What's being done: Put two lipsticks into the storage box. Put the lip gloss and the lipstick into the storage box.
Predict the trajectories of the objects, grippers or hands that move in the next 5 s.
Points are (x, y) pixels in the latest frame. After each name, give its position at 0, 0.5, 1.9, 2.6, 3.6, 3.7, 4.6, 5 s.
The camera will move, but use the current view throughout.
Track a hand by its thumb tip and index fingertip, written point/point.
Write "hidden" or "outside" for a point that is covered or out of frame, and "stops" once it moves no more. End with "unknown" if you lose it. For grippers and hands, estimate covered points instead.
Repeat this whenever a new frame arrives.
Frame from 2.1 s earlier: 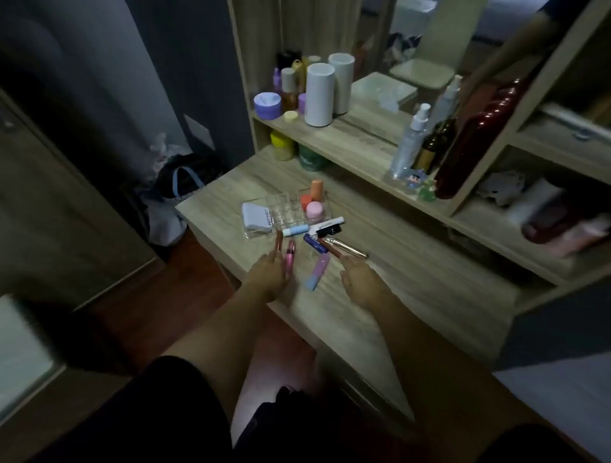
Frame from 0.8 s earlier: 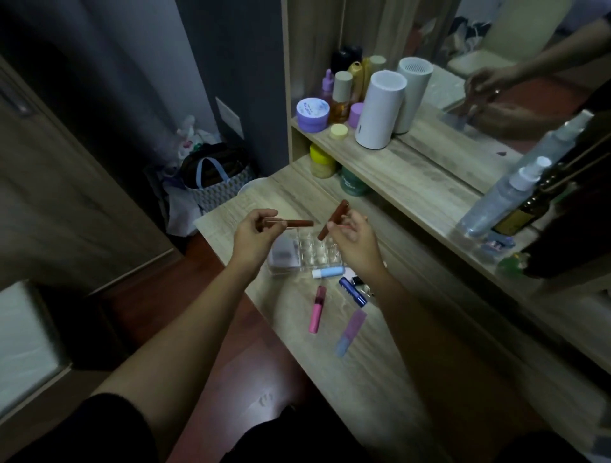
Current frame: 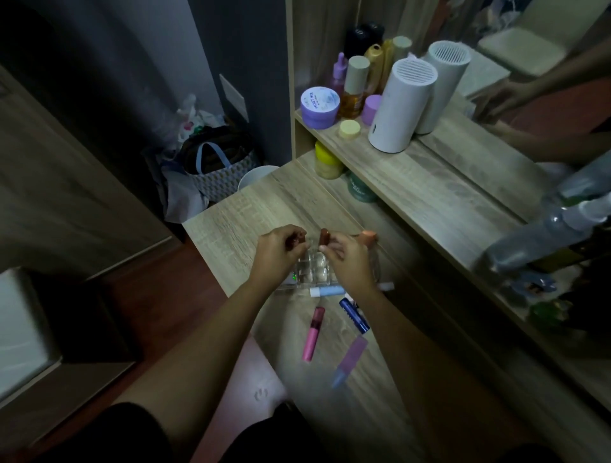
slim brown lipstick: (300, 239) (276, 212) (304, 240) stops
purple and blue lip gloss: (349, 361) (349, 361) (349, 361) (349, 361) (333, 319) (318, 298) (299, 258) (301, 260)
shiny silver lipstick: (383, 320) (383, 320) (383, 320) (383, 320) (391, 306) (375, 281) (340, 237) (337, 239)
left hand: (307, 242)/(303, 232) (276, 227)/(267, 231) (305, 250)/(302, 238) (301, 250)/(292, 227) (323, 324)/(322, 316) (305, 301)/(309, 305) (307, 263)/(304, 248) (310, 264)/(307, 250)
right hand: (324, 249)/(323, 238) (322, 251)/(323, 240) (322, 247)/(321, 233) (335, 252)/(339, 229) (388, 297)/(385, 282) (378, 276)/(373, 262) (339, 246)/(336, 235) (336, 248)/(336, 232)

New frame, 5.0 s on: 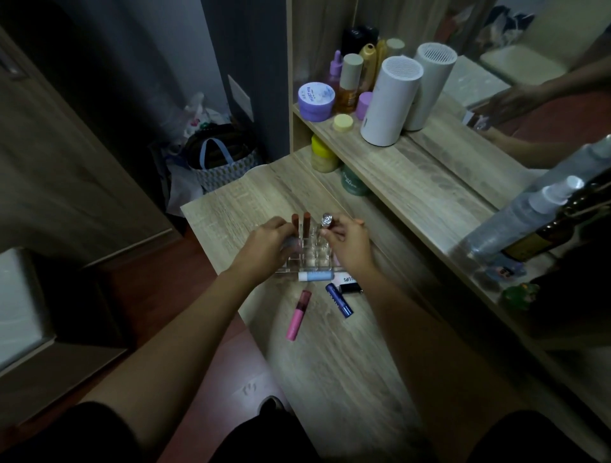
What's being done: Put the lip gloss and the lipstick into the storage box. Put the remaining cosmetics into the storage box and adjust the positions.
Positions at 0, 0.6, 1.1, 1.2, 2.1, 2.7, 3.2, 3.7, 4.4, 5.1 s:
pink lip gloss with dark end: (299, 315) (299, 315) (299, 315) (299, 315) (307, 300) (310, 297) (301, 251) (306, 242) stops
white squeeze tube: (345, 279) (345, 279) (345, 279) (345, 279) (353, 279) (366, 278) (345, 246) (336, 236) (325, 240) (325, 241)
left hand: (298, 246)/(296, 233) (298, 242)/(294, 224) (298, 251)/(290, 239) (301, 267)/(293, 257) (314, 307)/(303, 297) (320, 303)/(310, 292) (299, 246)/(299, 239) (308, 245)/(307, 235) (311, 239)/(312, 228) (304, 264)/(307, 254)
right hand: (324, 234)/(326, 220) (323, 233)/(327, 215) (343, 242)/(347, 222) (350, 261)/(351, 244) (368, 278)/(368, 271) (376, 282)/(370, 276) (347, 248)/(345, 240) (336, 242)/(336, 232) (330, 247)/(329, 239) (340, 266)/(336, 254)

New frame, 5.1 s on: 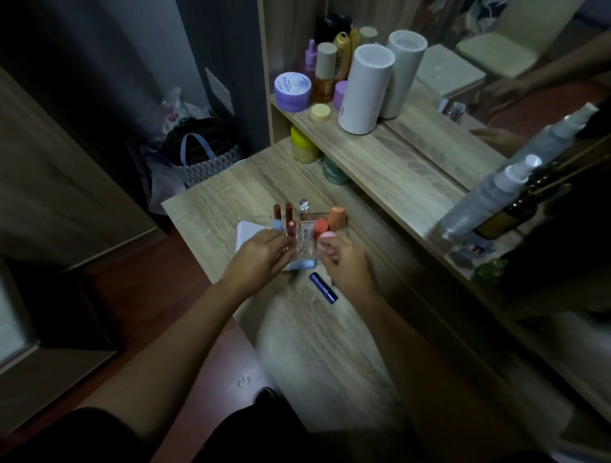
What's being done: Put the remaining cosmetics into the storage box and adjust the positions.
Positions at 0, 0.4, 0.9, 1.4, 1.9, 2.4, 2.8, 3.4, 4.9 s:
light blue lip balm: (301, 265) (302, 264) (291, 269) (289, 277) (291, 281) (277, 251) stops
dark blue lip balm: (323, 287) (318, 284) (318, 290) (315, 292) (313, 299) (306, 256) (296, 245) stops
black lipstick: (345, 280) (345, 280) (345, 280) (345, 280) (345, 280) (345, 280) (345, 280) (345, 280) (310, 247)
left hand: (288, 252)/(290, 243) (279, 288)/(289, 273) (281, 276)/(276, 269) (295, 285)/(280, 284) (296, 287)/(284, 292) (279, 257)/(277, 254) (279, 247)/(273, 242) (277, 250)/(275, 251) (296, 301)/(283, 273)
right hand: (323, 254)/(319, 242) (323, 289)/(322, 278) (318, 296)/(321, 280) (309, 293)/(318, 288) (311, 296)/(319, 289) (305, 263)/(313, 248) (294, 253)/(298, 239) (293, 256)/(296, 241) (303, 253)/(312, 239)

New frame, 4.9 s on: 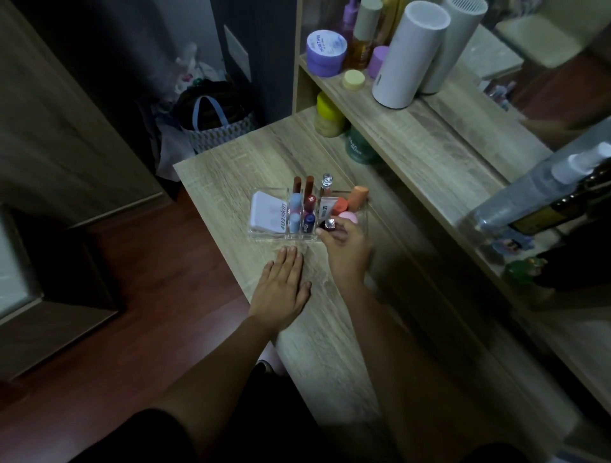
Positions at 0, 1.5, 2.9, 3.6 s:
clear cosmetics storage box: (308, 216) (308, 217) (382, 280) (430, 336)
left hand: (307, 281)/(296, 250) (279, 242)/(243, 214) (347, 284)/(352, 235) (390, 324)/(412, 282)
right hand: (320, 232)/(330, 218) (331, 245)/(368, 210) (390, 321)/(438, 300) (428, 379)/(463, 380)

